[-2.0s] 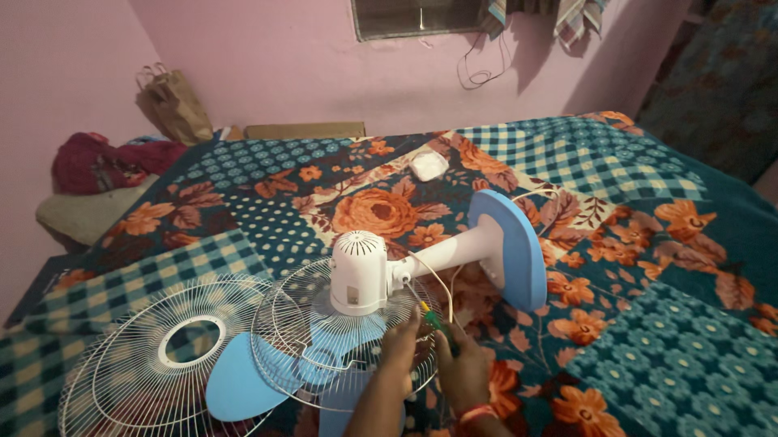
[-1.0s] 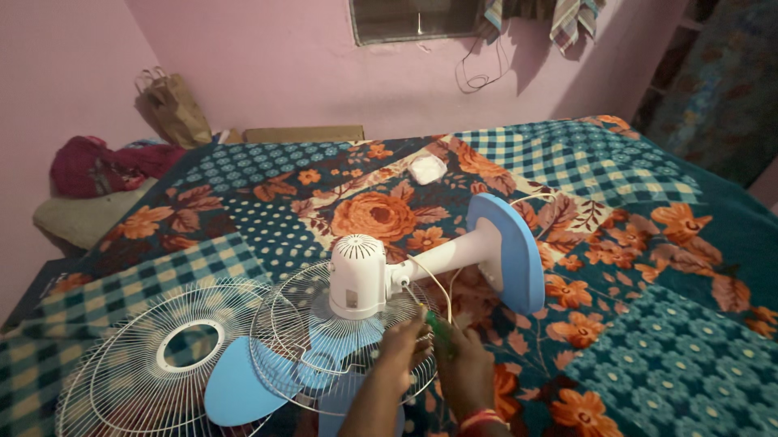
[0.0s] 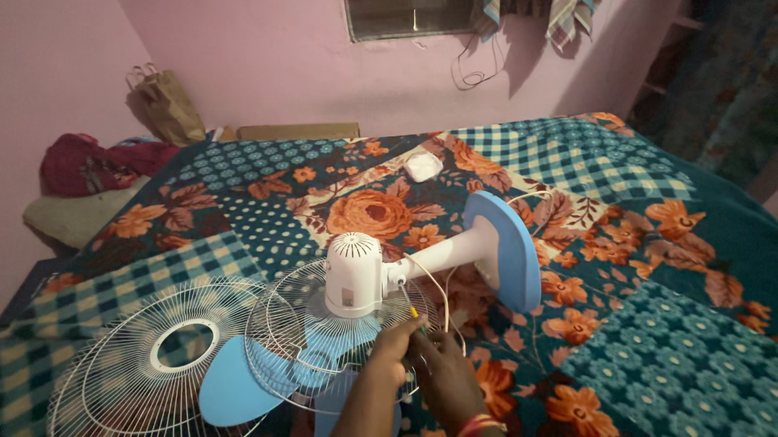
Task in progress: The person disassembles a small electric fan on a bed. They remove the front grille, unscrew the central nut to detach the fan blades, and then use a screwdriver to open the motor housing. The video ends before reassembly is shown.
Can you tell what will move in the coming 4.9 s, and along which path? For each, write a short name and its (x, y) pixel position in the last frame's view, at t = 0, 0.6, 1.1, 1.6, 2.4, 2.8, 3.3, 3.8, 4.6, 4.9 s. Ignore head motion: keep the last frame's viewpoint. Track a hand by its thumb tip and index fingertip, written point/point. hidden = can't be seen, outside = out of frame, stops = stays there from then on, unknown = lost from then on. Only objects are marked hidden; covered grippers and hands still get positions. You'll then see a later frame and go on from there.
green-handled screwdriver: (416, 316) (430, 325) (426, 317) (425, 316) (415, 311) (427, 311) (435, 329) (484, 373) stops
white table fan body with blue base: (406, 268) (409, 268) (410, 260) (410, 261) (407, 260) (410, 263) (409, 263) (409, 269) (412, 283) (404, 288)
left hand: (420, 317)/(423, 326) (401, 298)/(401, 286) (392, 272)/(393, 274) (394, 274)/(394, 272) (393, 275)/(393, 275) (394, 276)/(395, 278) (400, 288)/(394, 272) (402, 281)/(388, 292) (405, 295)/(382, 298) (405, 304)/(386, 310)
right hand: (414, 360)/(411, 332) (448, 335)/(435, 359) (433, 335)/(434, 334) (426, 334)/(432, 321) (418, 319)/(418, 338) (424, 319)/(436, 315) (435, 338)/(447, 337) (496, 326)/(523, 317) (523, 329)/(577, 325) (411, 286)/(427, 266)

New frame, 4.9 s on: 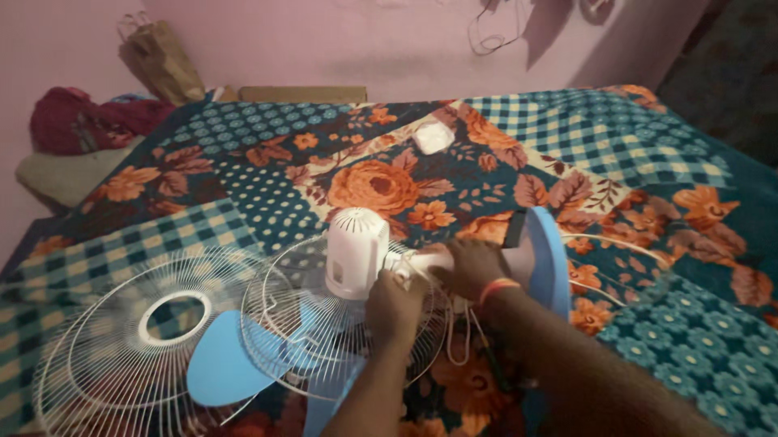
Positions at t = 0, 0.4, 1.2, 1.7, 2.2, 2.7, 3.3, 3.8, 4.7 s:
left hand: (419, 280)/(399, 285) (410, 270)/(407, 284) (416, 286)/(398, 280) (395, 278)/(400, 302) (397, 290)/(413, 299) (405, 277)/(405, 301) (422, 290)/(400, 276) (419, 294)/(400, 273) (402, 275)/(417, 287)
right hand: (428, 262)/(446, 241) (430, 271)/(463, 252) (434, 283)/(460, 258) (432, 287)/(460, 259) (433, 287)/(461, 262) (433, 289)/(460, 260) (441, 293)/(458, 259) (439, 300)/(422, 269) (441, 302)/(418, 266)

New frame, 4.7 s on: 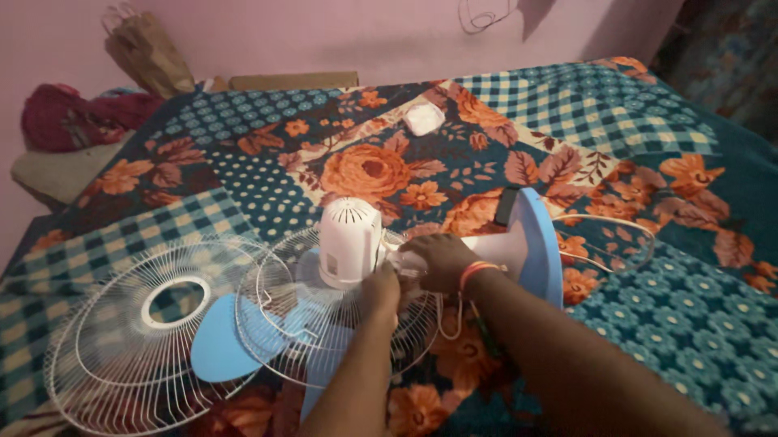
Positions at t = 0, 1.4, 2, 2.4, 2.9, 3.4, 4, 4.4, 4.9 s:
left hand: (386, 262)/(401, 273) (401, 282)/(385, 260) (389, 261)/(410, 273) (405, 280)/(395, 266) (403, 282)/(378, 262) (392, 268)/(390, 284) (398, 269)/(403, 289) (409, 281)/(398, 264) (395, 272)/(409, 276)

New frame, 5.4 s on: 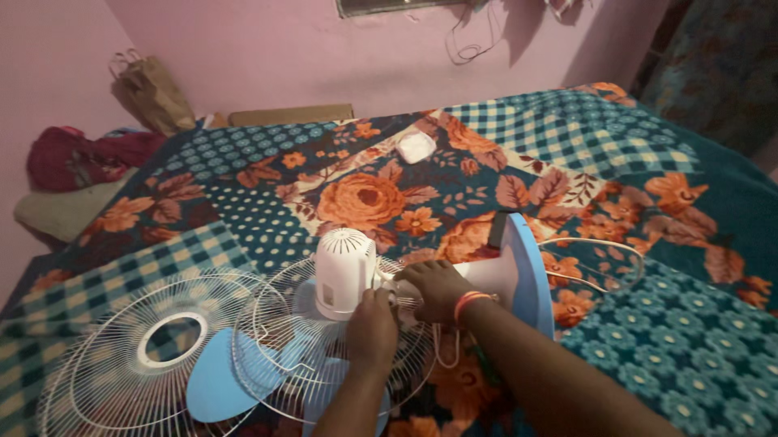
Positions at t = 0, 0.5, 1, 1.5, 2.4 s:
left hand: (392, 302)/(389, 292) (380, 301)/(393, 317) (395, 293)/(387, 299) stops

